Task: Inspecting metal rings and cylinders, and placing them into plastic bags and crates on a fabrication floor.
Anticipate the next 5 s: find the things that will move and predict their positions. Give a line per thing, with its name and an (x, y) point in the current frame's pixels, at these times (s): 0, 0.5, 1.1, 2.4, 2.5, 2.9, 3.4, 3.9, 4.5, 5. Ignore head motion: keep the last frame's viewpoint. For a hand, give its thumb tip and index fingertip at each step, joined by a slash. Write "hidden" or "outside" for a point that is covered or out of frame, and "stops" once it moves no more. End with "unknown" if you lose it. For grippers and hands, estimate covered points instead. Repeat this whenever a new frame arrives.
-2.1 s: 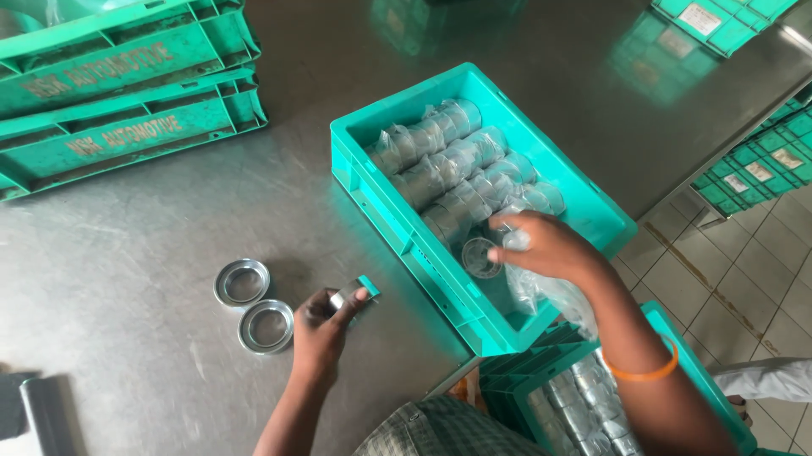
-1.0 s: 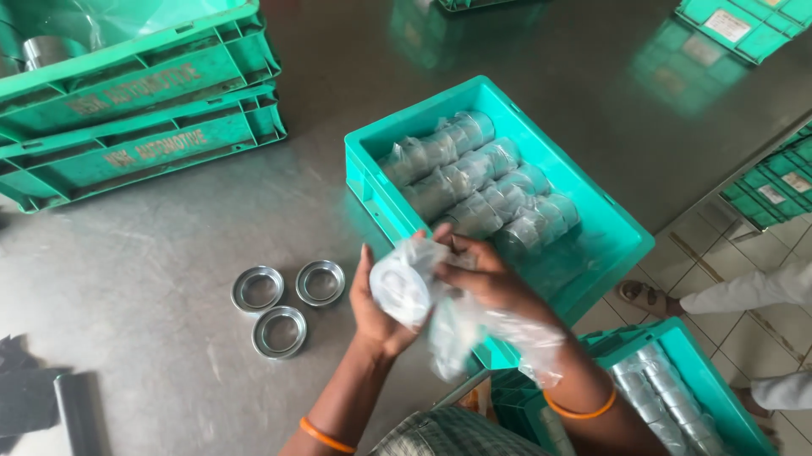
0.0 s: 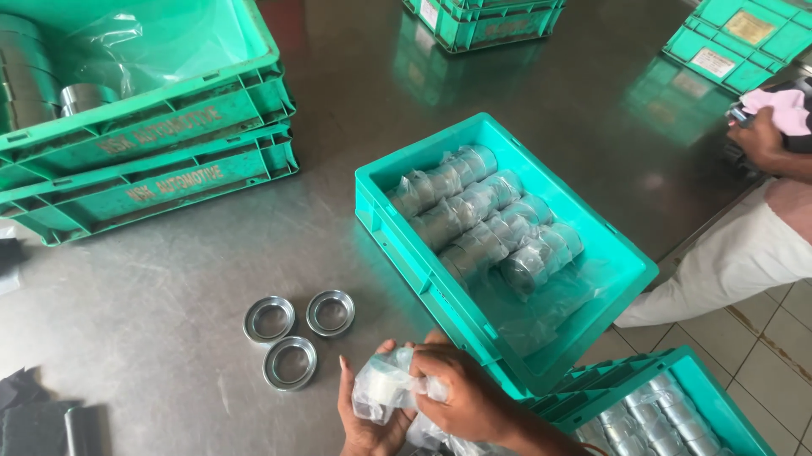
shiny metal ring: (387, 383) (391, 368) (358, 332) (362, 303) stops
shiny metal ring: hidden hidden (520, 271) (396, 367) (397, 366) (411, 365) (373, 369) (292, 361) stops
shiny metal ring: hidden hidden hidden hidden hidden hidden (533, 271) (511, 283) (424, 337) (433, 365)
bunch of clear plastic bags: (425, 415) (527, 329) (561, 319) (422, 433) (423, 430) (522, 335) (572, 320) (542, 350) (445, 424) (445, 432)
left hand: (343, 357)/(394, 341) (370, 353)/(386, 354) (377, 357)/(361, 338) (341, 355)/(387, 339) (347, 356)/(390, 341) (380, 354)/(398, 358) (391, 396)/(378, 378) (390, 339)/(380, 315) (389, 362)/(349, 321) (339, 356)/(393, 326)
right hand: (412, 391)/(419, 378) (495, 300)/(514, 255) (525, 294)/(505, 277) (395, 422)/(411, 373) (397, 409)/(412, 381) (522, 288)/(529, 263) (535, 289)/(519, 272) (503, 307)/(502, 271) (400, 394)/(399, 341) (417, 423)/(409, 353)

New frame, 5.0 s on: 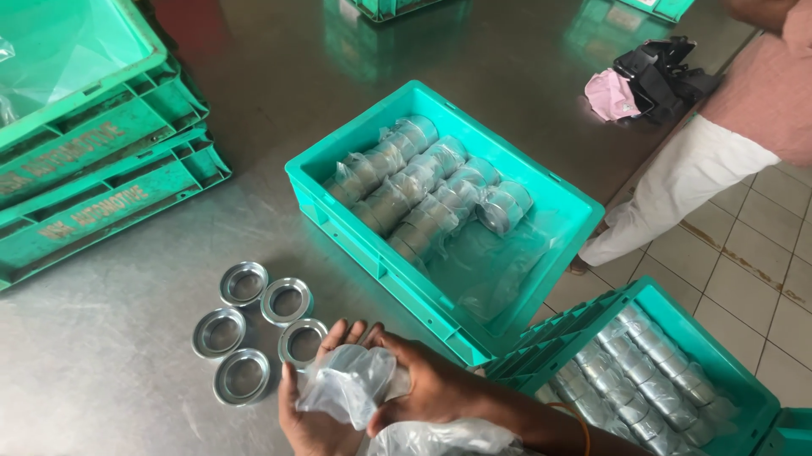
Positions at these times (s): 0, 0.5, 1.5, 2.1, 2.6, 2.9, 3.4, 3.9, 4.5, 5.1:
shiny metal ring: (355, 383) (364, 364) (277, 336) (255, 322) stops
shiny metal ring: hidden hidden (488, 236) (447, 284) (297, 384) (307, 378) (308, 399) (318, 398) (261, 400) (227, 430)
shiny metal ring: hidden hidden hidden hidden (501, 231) (501, 231) (501, 231) (501, 231) (495, 218) (348, 394)
bunch of clear plastic bags: (406, 428) (452, 345) (525, 271) (482, 329) (356, 408) (339, 396) (329, 414) (513, 321) (519, 252) (405, 421)
left hand: (285, 369)/(344, 325) (357, 353)/(361, 333) (298, 348)/(282, 300) (253, 377)/(259, 358) (251, 386)/(290, 347) (295, 385)/(293, 346) (260, 385)/(312, 363) (341, 402)/(316, 378) (264, 387)/(253, 374) (311, 356)/(340, 355)
right hand: (370, 428)/(360, 353) (464, 322)/(468, 279) (501, 251)/(483, 242) (471, 292)/(474, 250) (317, 402)/(315, 355) (311, 436)/(303, 385) (329, 434)/(328, 394) (485, 311)/(475, 269) (503, 230)/(505, 208) (364, 391)/(339, 359)

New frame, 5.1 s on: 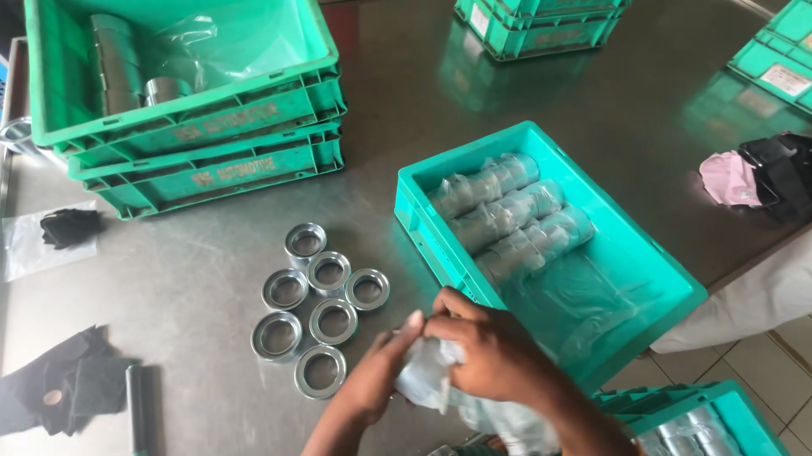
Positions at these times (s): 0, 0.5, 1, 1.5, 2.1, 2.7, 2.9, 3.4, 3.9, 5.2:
shiny metal ring: (429, 365) (404, 376) (410, 375) (389, 348) (370, 330) (353, 304) (353, 312) stops
shiny metal ring: hidden hidden hidden hidden (496, 293) (499, 292) (520, 282) (408, 339) (395, 365) (358, 369)
bunch of clear plastic bags: (476, 403) (441, 429) (446, 407) (608, 313) (559, 339) (561, 355) (557, 342) (463, 418) (448, 422) (474, 387)
left hand: (402, 324)/(421, 333) (367, 354)/(387, 321) (362, 346)/(418, 334) (396, 338)/(387, 345) (388, 349)/(374, 331) (364, 325)/(358, 308) (383, 347)/(381, 333) (392, 342)/(395, 311) (344, 353)/(397, 335) (383, 349)/(387, 336)
right hand: (445, 365)/(430, 330) (431, 408)/(415, 366) (431, 386)/(456, 372) (585, 272)/(570, 249) (510, 303)/(500, 288) (524, 301)/(518, 286) (532, 297)/(536, 281) (427, 376)/(436, 342) (420, 388)/(419, 368) (467, 357)/(467, 340)

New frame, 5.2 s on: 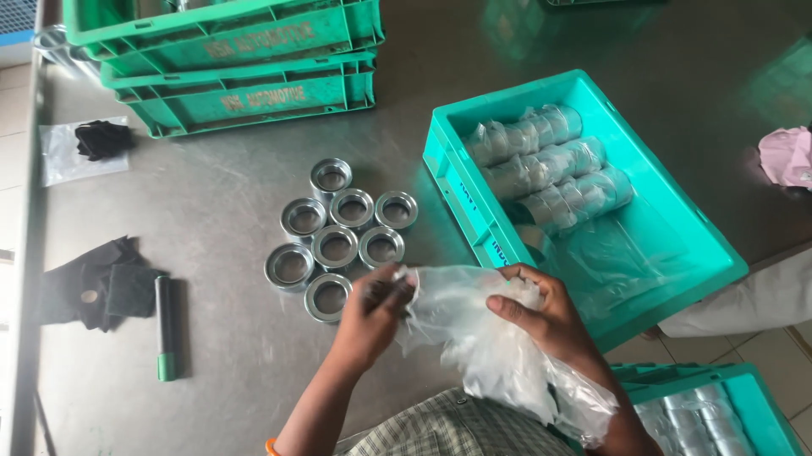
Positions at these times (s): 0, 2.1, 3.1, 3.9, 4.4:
bunch of clear plastic bags: (495, 336) (689, 455) (649, 306) (666, 269) (672, 256)
clear plastic bag: (603, 260) (620, 240) (614, 243) (643, 266) (652, 262)
left hand: (410, 283)/(415, 272) (573, 259)/(576, 217) (603, 275)/(605, 272) (619, 328)/(606, 311) (618, 279)/(611, 290)
right hand: (493, 305)/(496, 290) outside (596, 319)/(616, 281) (640, 301)/(651, 263) (630, 295)/(644, 288)

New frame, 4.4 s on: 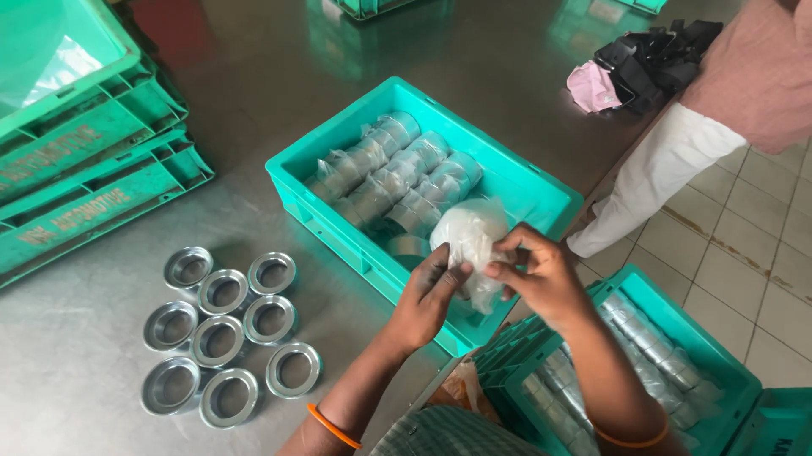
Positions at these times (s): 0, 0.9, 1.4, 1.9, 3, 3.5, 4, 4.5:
shiny metal ring: (269, 319) (269, 319) (269, 319) (269, 319) (269, 319) (269, 319) (269, 319) (247, 303)
shiny metal ring: (407, 250) (407, 250) (407, 250) (421, 230) (345, 331) (354, 309) (316, 305) (300, 301)
shiny metal ring: hidden hidden hidden hidden hidden (404, 207) (411, 231) (406, 230)
bunch of clear plastic bags: (471, 243) (448, 244) (474, 218) stops
clear plastic bag: (471, 247) (449, 244) (477, 215) stops
small bunch of clear plastic bags: hidden hidden hidden (415, 222) (346, 328) (443, 236) (454, 262) (452, 259)
left hand: (463, 267)/(465, 276) (472, 283)/(458, 286) (362, 333)/(362, 329) (284, 328)/(291, 317) (320, 308)/(348, 304) (363, 302)/(353, 312) (340, 316)/(323, 305) (319, 324)/(291, 304)
right hand: (487, 271)/(495, 259) (486, 264)/(482, 256) (439, 239)/(438, 226) (431, 226)/(426, 203) (339, 334)/(343, 314) (399, 209)/(401, 187) (417, 231)/(409, 227) (406, 245)/(403, 226)

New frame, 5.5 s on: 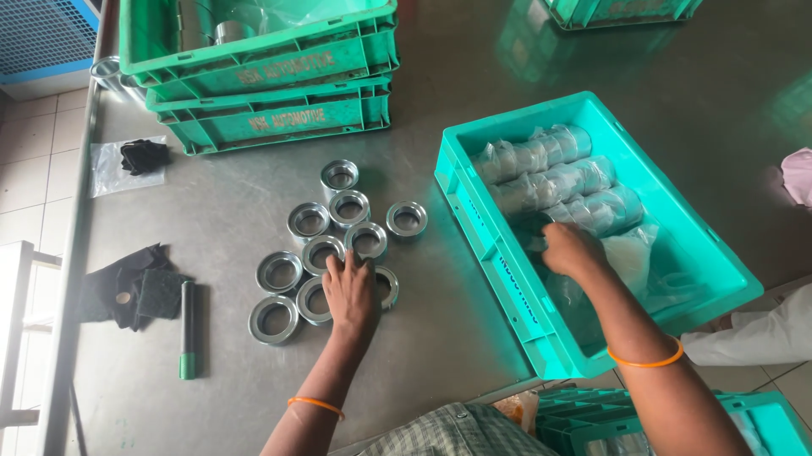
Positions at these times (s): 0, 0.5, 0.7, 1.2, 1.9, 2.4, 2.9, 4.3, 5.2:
shiny metal ring: (378, 288) (367, 303) stops
shiny metal ring: (533, 238) (446, 293) (422, 318) (444, 350) (439, 318) (421, 276) (423, 277) (399, 278) (399, 278)
shiny metal ring: hidden (548, 245) (548, 245) (548, 245) (548, 245) (539, 244) (578, 219) (417, 353) (409, 356)
small bunch of clear plastic bags: (565, 289) (486, 343) (458, 388) (480, 419) (617, 265) (582, 288) (606, 276) (460, 404) (476, 366)
left hand: (364, 282)/(365, 271) (396, 271)/(447, 256) (379, 302)/(411, 281) (386, 307)/(454, 305) (422, 292)/(443, 298) (411, 269)/(412, 255) (430, 266)/(429, 252) (377, 320)/(431, 312) (390, 327)/(444, 329)
right hand: (548, 250)/(543, 235) (472, 269)/(472, 256) (423, 342)/(431, 312) (442, 397)/(439, 328) (619, 233)/(631, 201) (542, 259)/(531, 236) (579, 232)/(588, 212) (436, 376)/(457, 371) (489, 332)/(501, 321)

